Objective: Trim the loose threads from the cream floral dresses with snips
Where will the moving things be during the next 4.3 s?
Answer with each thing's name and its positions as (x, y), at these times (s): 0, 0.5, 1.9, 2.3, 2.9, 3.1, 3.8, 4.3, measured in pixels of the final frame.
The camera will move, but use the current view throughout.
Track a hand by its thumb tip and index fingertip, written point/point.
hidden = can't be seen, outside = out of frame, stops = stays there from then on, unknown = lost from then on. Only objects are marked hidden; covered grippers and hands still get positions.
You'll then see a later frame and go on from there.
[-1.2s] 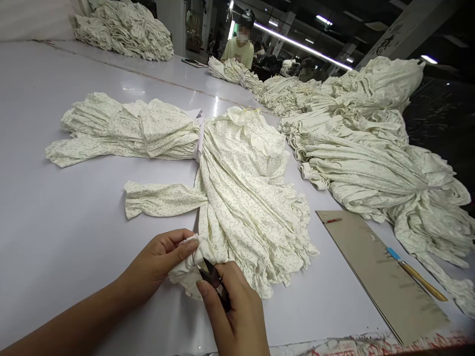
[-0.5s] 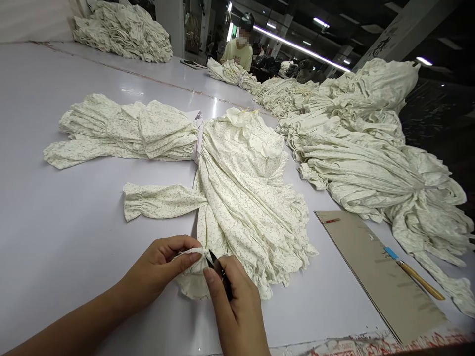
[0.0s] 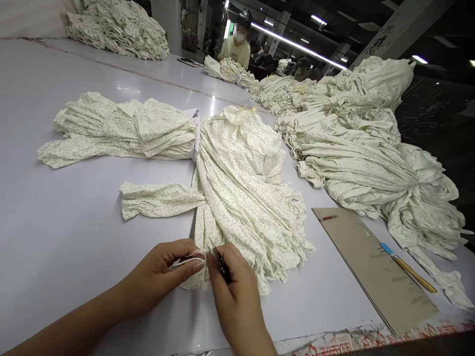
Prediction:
black thread snips: (222, 266) (228, 281) (230, 281) (266, 262) (250, 267) (245, 269) (238, 259) (249, 247)
cream floral dress piece with ruffled cuff: (200, 247) (201, 249) (203, 247) (190, 190) stops
cream floral dress piece with ruffled cuff: hidden hidden hidden (209, 246) (197, 252) (203, 251) (209, 250) (219, 252)
left hand: (207, 259)/(200, 278) (205, 250)/(204, 268) (197, 265)/(206, 273) unknown
right hand: (210, 256)/(214, 275) (215, 276)/(216, 294) (221, 276)/(219, 291) (262, 260)/(255, 276) (248, 240)/(240, 248) (220, 265)/(227, 251) (224, 244)/(217, 253) (240, 236)/(235, 251)

